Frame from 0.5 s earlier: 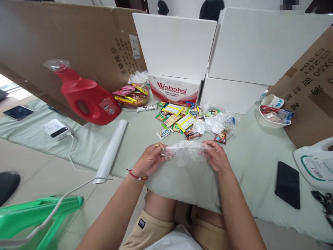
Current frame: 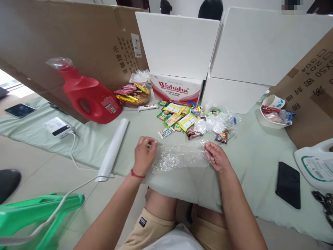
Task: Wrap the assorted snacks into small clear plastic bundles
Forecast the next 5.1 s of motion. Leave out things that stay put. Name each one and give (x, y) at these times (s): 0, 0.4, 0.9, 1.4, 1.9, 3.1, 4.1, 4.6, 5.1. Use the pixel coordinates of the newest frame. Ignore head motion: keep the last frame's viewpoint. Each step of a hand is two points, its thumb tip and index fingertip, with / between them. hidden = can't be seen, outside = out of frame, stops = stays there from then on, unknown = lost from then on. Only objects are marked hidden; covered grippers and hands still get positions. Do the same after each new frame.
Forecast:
clear plastic wrap sheet: (181, 156) (193, 157) (193, 159) (196, 174) (200, 179) (198, 184) (195, 177) (190, 172) (188, 170)
yellow snack packets: (187, 122) (187, 122) (187, 122) (187, 122) (187, 122) (187, 122) (187, 122) (187, 122) (182, 110)
left hand: (158, 141)/(157, 144) (197, 155)/(198, 157) (181, 157)/(183, 158) (185, 170)/(178, 158) (172, 165)/(170, 173) (181, 159)/(180, 166) (181, 161)/(183, 149) (172, 160)/(175, 147) (171, 160)/(174, 147)
right hand: (205, 144)/(204, 148) (203, 145)/(202, 149) (206, 150)/(206, 153) (216, 165)/(214, 167) (235, 187)/(231, 187) (215, 160)/(214, 163) (211, 159)/(209, 150) (200, 134)/(195, 129) (184, 118)/(185, 107)

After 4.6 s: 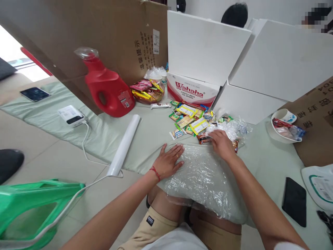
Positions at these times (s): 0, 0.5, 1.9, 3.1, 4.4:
clear plastic wrap sheet: (200, 177) (199, 175) (199, 184) (197, 184) (186, 165)
yellow snack packets: (199, 126) (196, 113) (198, 169) (199, 170) (195, 167)
left hand: (183, 163)/(187, 149) (183, 163)/(185, 150) (188, 148)/(190, 140) (194, 180)/(192, 177) (165, 152)/(162, 148)
right hand: (212, 140)/(207, 134) (197, 122)/(198, 111) (204, 148)/(198, 138) (207, 213)/(202, 203) (204, 163)/(204, 164)

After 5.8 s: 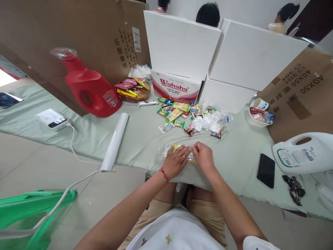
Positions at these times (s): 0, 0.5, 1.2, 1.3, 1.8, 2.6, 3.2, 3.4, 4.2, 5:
clear plastic wrap sheet: (188, 156) (174, 153) (185, 150) (186, 150) (181, 146) (199, 160) (267, 115) (259, 111) stops
yellow snack packets: (186, 154) (182, 152) (185, 150) (186, 150) (181, 146) (199, 160) (267, 115) (259, 111) stops
clear plastic wrap sheet: hidden hidden hidden hidden hidden hidden (216, 126) (216, 126) hidden (186, 148)
left hand: (188, 159)/(192, 152) (164, 150)/(164, 145) (182, 148)/(186, 152) (183, 152)/(187, 151) (185, 164)/(189, 150) (194, 150)/(194, 148) (182, 162)/(181, 164) (180, 165)/(182, 166) (177, 169)/(181, 170) (183, 146)/(179, 148)
right hand: (193, 147)/(192, 150) (180, 159)/(180, 150) (183, 164)/(181, 153) (184, 167)/(181, 155) (187, 152)/(182, 143) (204, 161)/(200, 148) (280, 115)/(269, 119) (267, 118)/(264, 120) unknown

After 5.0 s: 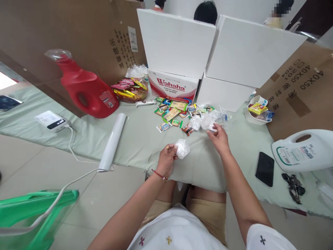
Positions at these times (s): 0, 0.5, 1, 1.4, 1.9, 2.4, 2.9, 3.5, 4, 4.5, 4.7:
clear plastic wrap sheet: (182, 148) (186, 152) (185, 151) (186, 158) (187, 158) (194, 158) (198, 156) (188, 162) (193, 165) (188, 155) (187, 159)
left hand: (179, 145)/(176, 148) (184, 158)/(179, 154) (181, 158)/(175, 155) (171, 149)/(176, 149) (186, 155)/(182, 159) (175, 157)/(172, 159) (200, 163)/(196, 165) (163, 154)/(161, 156) (179, 156)/(177, 157) (175, 149)/(178, 160) (177, 155)/(183, 173)
right hand: (208, 133)/(211, 127) (195, 155)/(195, 155) (196, 149)/(196, 141) (195, 155)/(196, 157) (189, 162)/(191, 155) (207, 157)/(207, 158) (208, 158)/(208, 159) (211, 162)/(211, 165) (213, 164)/(214, 166) (200, 167)/(203, 157) (194, 162)/(202, 140)

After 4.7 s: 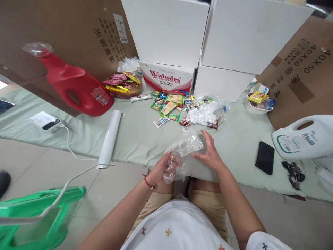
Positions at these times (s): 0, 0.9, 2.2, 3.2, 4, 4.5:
clear plastic wrap sheet: (182, 151) (185, 156) (193, 169) (178, 151) (180, 154) (179, 155)
left hand: (172, 149)/(180, 166) (165, 150)/(169, 146) (159, 164)/(162, 165) (162, 142)/(163, 135) (160, 149)/(162, 138) (161, 149)/(162, 138)
right hand: (191, 154)/(198, 133) (203, 147)/(204, 151) (242, 167)/(237, 165) (194, 171)/(191, 156) (173, 117)/(174, 114) (163, 125)/(157, 121)

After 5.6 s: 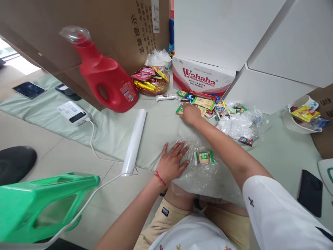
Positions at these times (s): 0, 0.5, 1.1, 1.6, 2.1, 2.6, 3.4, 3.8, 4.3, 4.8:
clear plastic wrap sheet: hidden (208, 175) (208, 173) (206, 179) (208, 175) (209, 164) (197, 164) (207, 161) (207, 161) (191, 167)
green-edged cracker packet: (204, 158) (203, 160) (205, 160) (203, 162) (205, 160) (207, 160) (207, 160) (206, 160) (206, 160) (196, 161)
green-edged cracker packet: (181, 110) (204, 158) (205, 158) (203, 161) (205, 159) (207, 160) (207, 160) (206, 159) (206, 160) (196, 160)
right hand: (182, 115)/(185, 108) (206, 165)/(201, 151) (212, 142)/(210, 143) (217, 171)/(205, 165) (218, 196)/(212, 181) (221, 165)/(216, 165) (207, 151)/(205, 153) (221, 140)/(219, 144) (218, 152)/(222, 154) (200, 171)/(194, 160)

